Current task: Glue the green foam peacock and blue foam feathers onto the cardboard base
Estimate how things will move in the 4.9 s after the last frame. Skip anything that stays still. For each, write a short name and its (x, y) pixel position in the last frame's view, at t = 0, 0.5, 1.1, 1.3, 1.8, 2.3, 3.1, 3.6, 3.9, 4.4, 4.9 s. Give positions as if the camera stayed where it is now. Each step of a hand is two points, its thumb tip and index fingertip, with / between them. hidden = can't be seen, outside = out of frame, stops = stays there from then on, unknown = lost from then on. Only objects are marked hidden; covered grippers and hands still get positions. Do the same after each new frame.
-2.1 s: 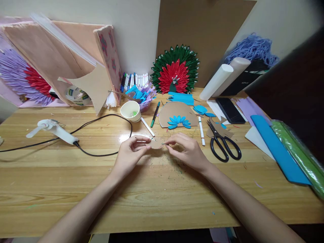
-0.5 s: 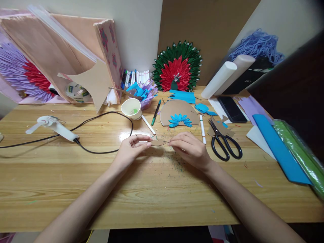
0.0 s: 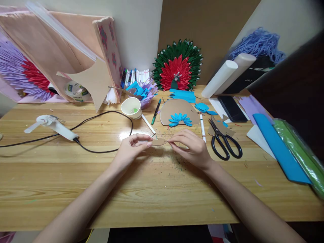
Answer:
left hand: (152, 143)/(150, 138) (152, 143)/(151, 139) (150, 141)/(150, 138) (150, 141)/(150, 139) (151, 142)/(151, 140) (152, 143)/(152, 142) (152, 143)/(151, 143) (152, 143)/(151, 143) (153, 143)/(152, 144) (153, 143)/(152, 144) (156, 146)/(155, 145)
right hand: (172, 143)/(168, 143) (172, 144)/(167, 144) (171, 142)/(169, 139) (169, 142)/(169, 139) (169, 141)/(169, 139) (167, 139)/(168, 138) (168, 138)/(169, 137) (168, 136)/(169, 136) (168, 136)/(169, 138) (169, 135)/(168, 135) (163, 141)/(164, 142)

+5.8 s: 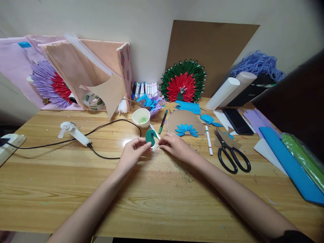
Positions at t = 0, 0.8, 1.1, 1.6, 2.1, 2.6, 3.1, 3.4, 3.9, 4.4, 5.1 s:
green peacock body cutout: (150, 137) (155, 140) (159, 144) (161, 146) (162, 147) (165, 156) (163, 156) (164, 156) (164, 154) (165, 154) (162, 147)
thin green crest strip: (158, 145) (173, 128) (172, 133) (171, 139) (170, 140) (171, 150) (170, 155) (169, 156) (170, 154) (171, 153) (167, 137)
left hand: (153, 144)/(152, 143) (156, 147)/(155, 147) (157, 148)/(157, 147) (158, 151)/(159, 150) (159, 152)/(160, 151) (153, 156)/(163, 151) (153, 155)/(161, 151) (153, 154)/(161, 151) (152, 155)/(161, 151) (155, 156)/(162, 152) (162, 154)/(161, 154)
right hand: (161, 146)/(160, 146) (174, 129)/(168, 124) (176, 134)/(174, 132) (175, 136)/(174, 135) (174, 138)/(174, 137) (176, 152)/(173, 149) (176, 156)/(171, 155) (176, 157)/(171, 156) (177, 157)/(171, 154) (177, 153)/(172, 153) (169, 137)/(168, 138)

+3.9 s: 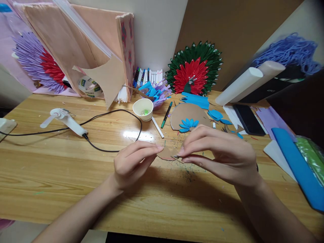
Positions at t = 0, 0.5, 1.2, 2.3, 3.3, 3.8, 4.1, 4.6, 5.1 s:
green peacock body cutout: (167, 153) (168, 153) (164, 143) (167, 146) (166, 145) (165, 143) (165, 143) (166, 145) (163, 141)
thin green crest strip: (176, 157) (177, 154) (172, 133) (174, 137) (175, 136) (173, 135) (173, 135) (174, 136) hidden
left hand: (153, 153)/(165, 151) (156, 155)/(166, 151) (164, 152)/(162, 152) (165, 153)/(163, 154) (165, 152)/(163, 153) (164, 151)/(163, 152) (164, 151)/(163, 152) (164, 152)/(163, 153) (161, 147)/(159, 148)
right hand: (185, 160)/(179, 158) (185, 155)/(179, 155) (175, 134)/(173, 135) (176, 135)/(175, 138) (179, 128)/(176, 132) (176, 134)/(176, 139) (177, 135)/(175, 139) (175, 134)/(175, 137) (185, 121)/(180, 127)

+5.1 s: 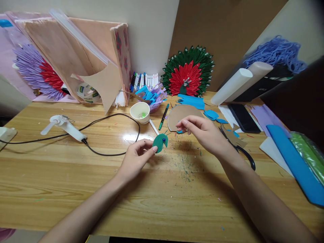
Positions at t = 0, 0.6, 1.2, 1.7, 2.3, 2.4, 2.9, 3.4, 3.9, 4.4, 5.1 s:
green peacock body cutout: (160, 142) (150, 137) (150, 135) (160, 142) (163, 146) (163, 147) (164, 146) (164, 146) (165, 146) (165, 147) (153, 136)
thin green crest strip: hidden hidden (162, 145) (177, 130) (172, 146) (172, 146) (171, 146) (171, 146) (172, 146) (173, 147) hidden
left hand: (158, 148)/(157, 149) (152, 141)/(147, 143) (150, 139)/(148, 137) (151, 144)/(156, 141) (148, 151)/(159, 144) (147, 151)/(159, 144) (146, 152)/(159, 145) (147, 151)/(159, 146) (148, 153)/(159, 146) (147, 153)/(159, 147) (152, 142)/(150, 140)
right hand: (180, 123)/(176, 129) (165, 143)/(164, 142) (164, 143)/(164, 145) (181, 129)/(179, 129) (179, 149)/(175, 153) (179, 149)/(176, 153) (179, 149)/(178, 154) (179, 149)/(179, 153) (179, 149)/(178, 152) (180, 149)/(178, 153) (184, 128)/(180, 126)

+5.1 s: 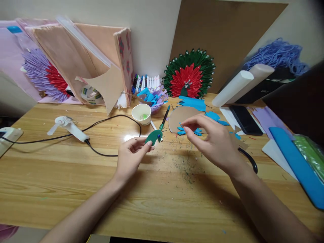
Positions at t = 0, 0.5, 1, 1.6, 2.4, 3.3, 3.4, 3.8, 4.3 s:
green peacock body cutout: (154, 137) (160, 144) (156, 142) (158, 152) (157, 157) (158, 150) (158, 151) stops
left hand: (153, 143)/(152, 141) (160, 149)/(157, 148) (159, 146)/(156, 147) (157, 143)/(156, 142) (158, 147)/(155, 150) (154, 145)/(153, 146) (155, 145)/(152, 146) (154, 147)/(152, 146) (152, 149)/(155, 147)
right hand: (185, 130)/(181, 127) (169, 134)/(168, 137) (170, 131)/(170, 135) (162, 149)/(165, 152) (162, 154)/(163, 157) (163, 148)/(162, 150) (163, 148)/(162, 151) stops

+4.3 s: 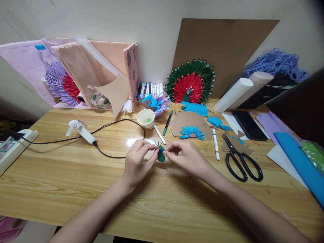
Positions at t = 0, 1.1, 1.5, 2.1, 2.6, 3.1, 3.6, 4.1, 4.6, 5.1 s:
green peacock body cutout: (161, 155) (166, 144) (170, 143) (177, 155) (178, 163) (178, 158) (170, 159) (168, 157) (164, 161) (200, 129)
left hand: (156, 152)/(159, 149) (142, 133)/(139, 133) (155, 143)/(156, 139) (150, 138)/(150, 142) (153, 141)/(156, 145) (158, 148)/(158, 146) (169, 156)/(170, 159) (157, 145)/(160, 150) (165, 151)/(164, 154) (205, 118)/(201, 124)
right hand: (166, 152)/(165, 155) (170, 141)/(172, 145) (174, 141)/(175, 145) (180, 150)/(184, 156) (159, 152)/(154, 146) (178, 160)/(181, 153) (169, 160)/(173, 150) (167, 156)/(173, 149) (177, 152)/(178, 150) (238, 160)/(238, 158)

